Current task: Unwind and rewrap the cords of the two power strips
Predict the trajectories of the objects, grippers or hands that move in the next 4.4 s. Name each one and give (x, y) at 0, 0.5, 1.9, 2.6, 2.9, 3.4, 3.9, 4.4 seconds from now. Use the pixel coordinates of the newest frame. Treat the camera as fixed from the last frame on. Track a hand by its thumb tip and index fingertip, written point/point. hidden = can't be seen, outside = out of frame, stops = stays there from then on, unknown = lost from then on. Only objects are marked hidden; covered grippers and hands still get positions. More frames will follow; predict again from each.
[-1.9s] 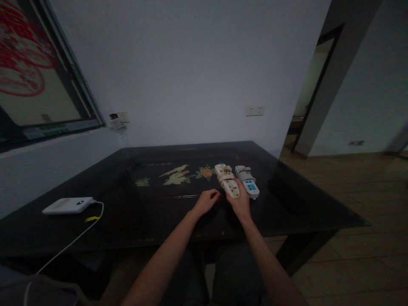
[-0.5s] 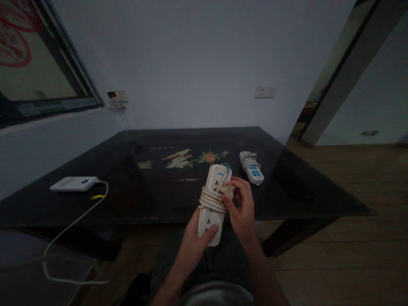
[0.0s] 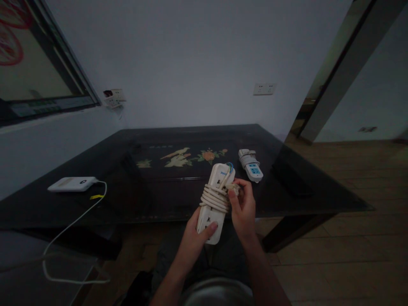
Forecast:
white Philips power strip with cord: (215, 202) (215, 204) (210, 212) (190, 189) (204, 186) (233, 227) (178, 185) (215, 211)
left hand: (217, 222)/(212, 206) (217, 224)/(214, 212) (199, 220)/(207, 224) (184, 202)/(194, 202) (187, 202)/(201, 204) (205, 235)/(223, 231) (168, 197)/(177, 198) (189, 225)/(206, 220)
right hand: (230, 189)/(233, 185) (243, 185)/(241, 187) (229, 166)/(231, 157) (223, 223)/(215, 217) (219, 235)/(212, 246) (203, 167)/(211, 168) (243, 193)/(252, 190) (214, 175)/(215, 175)

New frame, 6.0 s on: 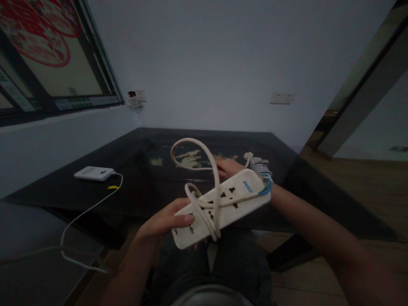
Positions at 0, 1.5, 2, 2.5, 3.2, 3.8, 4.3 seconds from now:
white Philips power strip with cord: (220, 209) (210, 188) (214, 216) (187, 202) (205, 210) (202, 226) (198, 219)
left hand: (193, 218)/(208, 213) (191, 197)/(204, 199) (195, 221)/(209, 218) (184, 212)/(190, 211) (191, 216)/(201, 217) (193, 230)/(200, 231) (190, 224)/(195, 223)

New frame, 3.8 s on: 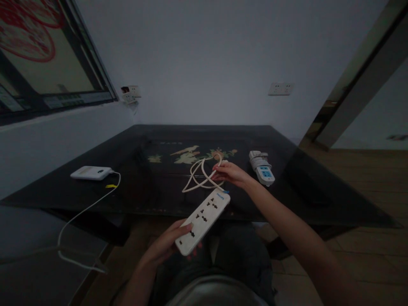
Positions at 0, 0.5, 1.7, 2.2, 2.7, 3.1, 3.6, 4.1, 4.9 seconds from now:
white Philips power strip with cord: (202, 221) (198, 214) (207, 199) (212, 196) (187, 181) (197, 191) (197, 199) (201, 206) (200, 193)
left hand: (193, 225)/(201, 226) (190, 220)/(195, 218) (199, 213)/(207, 208) (205, 212)/(211, 201) (182, 200)/(186, 192) (193, 205)/(197, 198) (194, 209)/(196, 206) (196, 217)/(197, 211) (190, 202)/(197, 201)

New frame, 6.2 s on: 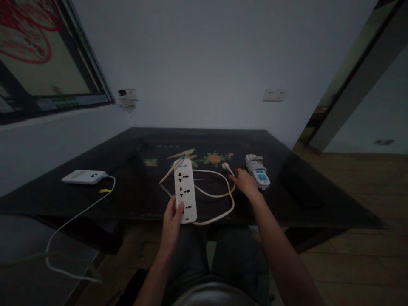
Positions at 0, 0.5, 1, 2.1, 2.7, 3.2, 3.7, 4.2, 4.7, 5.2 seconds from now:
white Philips power strip with cord: (185, 190) (183, 193) (185, 194) (186, 195) (187, 196) (194, 200) (186, 192) (184, 200) (186, 207) (134, 209)
left hand: (183, 201)/(181, 195) (183, 202)/(182, 197) (185, 203)/(183, 198) (186, 204)/(184, 198) (187, 204)/(185, 199) (191, 206)/(190, 199) (177, 200)/(183, 196) (177, 212)/(181, 203) (178, 222)/(182, 212) (135, 222)/(137, 209)
right hand: (230, 176)/(233, 173) (239, 159)/(235, 160) (219, 174)/(220, 176) (217, 176)/(218, 174) (229, 152)/(224, 153) (218, 161)/(216, 159) (233, 200)/(228, 199) (268, 188)/(274, 191) (302, 182)/(314, 182) unknown

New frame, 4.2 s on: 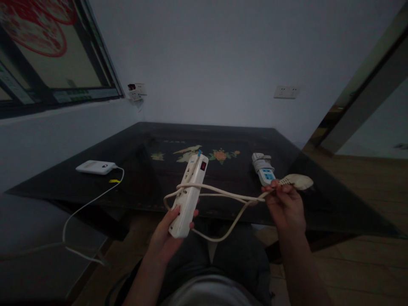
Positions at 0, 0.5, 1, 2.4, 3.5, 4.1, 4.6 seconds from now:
white Philips power strip with cord: (189, 195) (191, 202) (141, 200) (221, 218) (210, 192) (202, 193) (179, 196)
left hand: (182, 206)/(186, 197) (183, 216)/(187, 206) (142, 213)/(144, 200) (219, 227)/(217, 216) (211, 204)/(206, 194) (202, 201)/(197, 191) (175, 206)/(179, 201)
right hand: (276, 187)/(282, 191) (313, 184)/(326, 184) unknown

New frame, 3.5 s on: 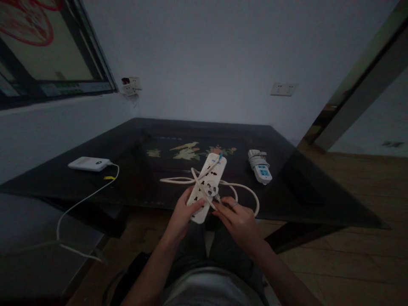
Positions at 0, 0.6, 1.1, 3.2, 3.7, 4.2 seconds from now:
white Philips power strip with cord: (207, 187) (198, 188) (175, 191) (166, 167) (165, 174) (194, 187)
left hand: (207, 199)/(202, 189) (198, 196)/(193, 186) (171, 201)/(175, 196) (167, 173)/(164, 171) (162, 178)/(165, 176) (185, 206)/(181, 189)
right hand: (216, 210)/(211, 204) (237, 207)/(226, 202) (326, 184)/(341, 193) unknown

